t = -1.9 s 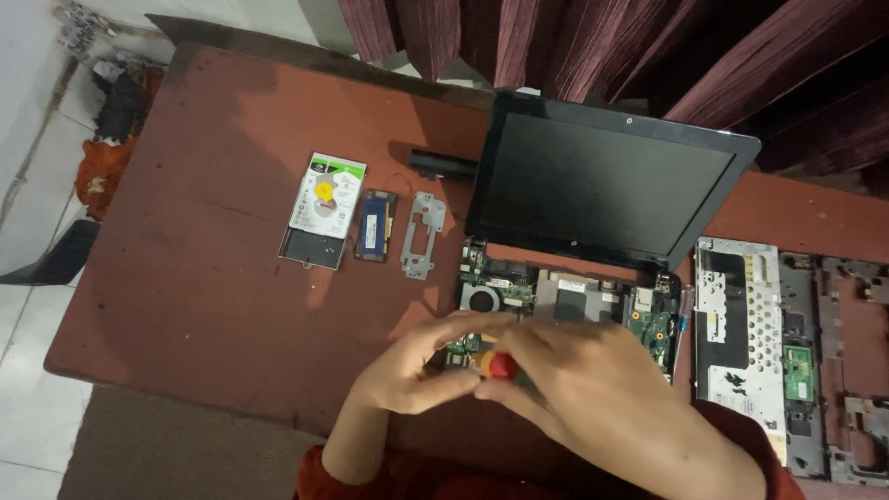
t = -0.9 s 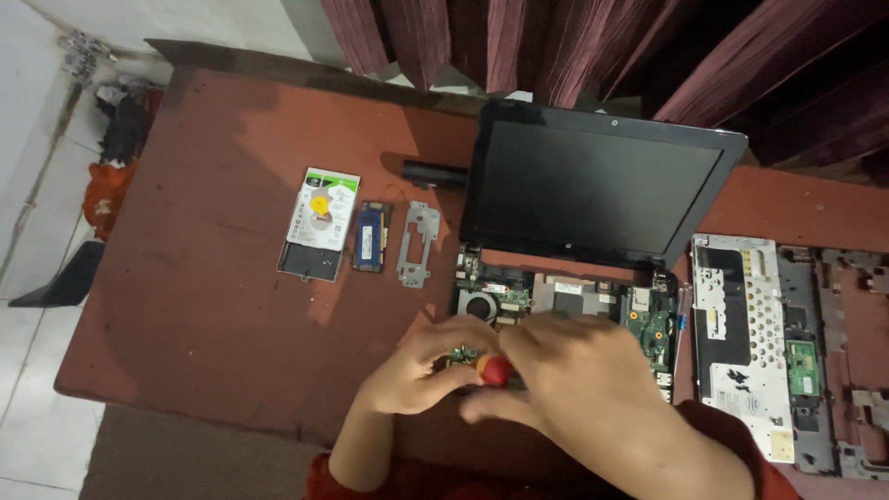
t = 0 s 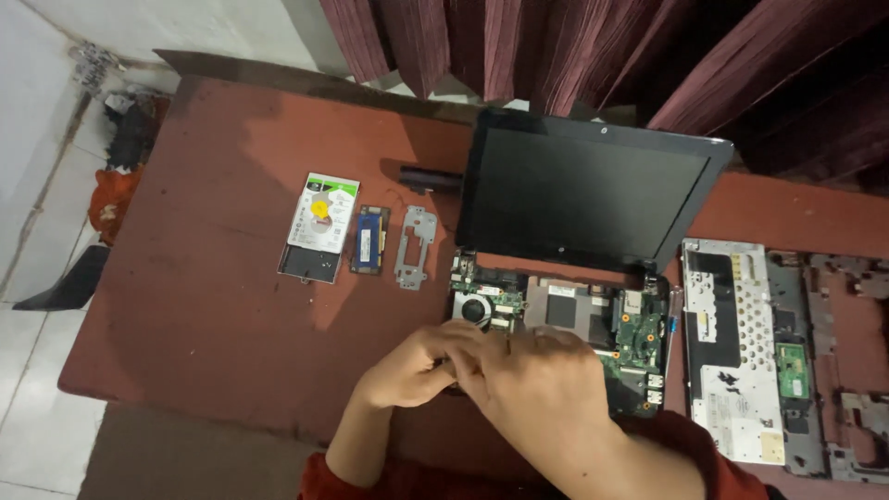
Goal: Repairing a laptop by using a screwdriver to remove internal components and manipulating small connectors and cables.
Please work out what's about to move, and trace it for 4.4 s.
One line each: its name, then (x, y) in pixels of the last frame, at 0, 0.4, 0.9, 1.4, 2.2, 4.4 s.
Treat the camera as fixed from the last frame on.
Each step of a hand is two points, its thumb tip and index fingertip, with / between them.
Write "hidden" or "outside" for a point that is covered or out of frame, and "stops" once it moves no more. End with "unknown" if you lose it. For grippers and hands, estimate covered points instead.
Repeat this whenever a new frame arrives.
yellow screwdriver with red cap: (489, 380) (492, 387) (594, 306) (529, 340) (565, 322) (639, 443)
left hand: (477, 361)/(490, 376) (466, 364)/(463, 369) (499, 326)/(497, 317) (486, 325)/(488, 322) (298, 314)/(298, 299) (608, 398)/(601, 399)
right hand: (457, 350)/(504, 373) (478, 399)/(488, 389) (587, 318)/(586, 279) (524, 356)/(524, 310) (546, 325)/(536, 303) (706, 478)/(701, 486)

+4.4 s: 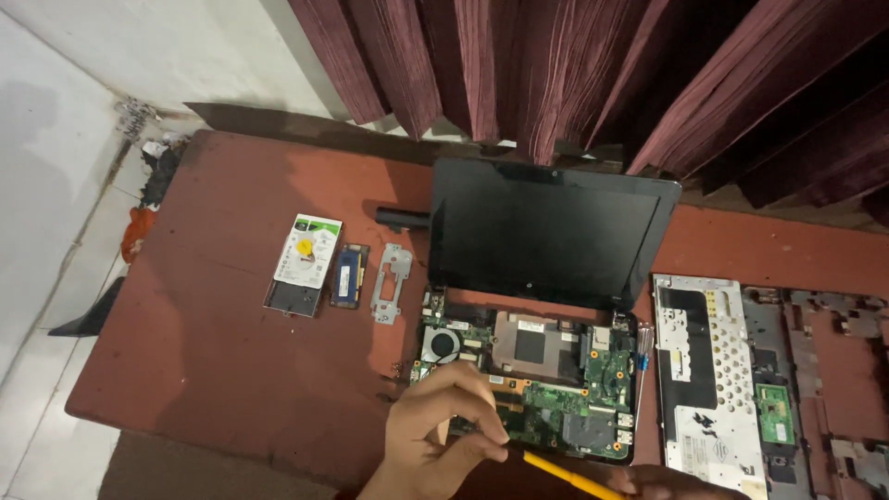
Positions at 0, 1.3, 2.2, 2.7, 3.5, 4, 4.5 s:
yellow screwdriver with red cap: (567, 476) (487, 403) (458, 411) (468, 410) (459, 398) (460, 394) (451, 387)
left hand: (501, 428)/(502, 429) (423, 385)/(438, 389) (449, 366)/(480, 362) (455, 415)/(475, 406) (443, 417)/(478, 384) (467, 393)/(479, 400) (455, 416)/(480, 389)
right hand: outside (481, 417)/(480, 408) (460, 439)/(453, 389) (441, 433)/(495, 410) (450, 426)/(448, 382) (456, 437)/(428, 399) (438, 422)/(432, 388)

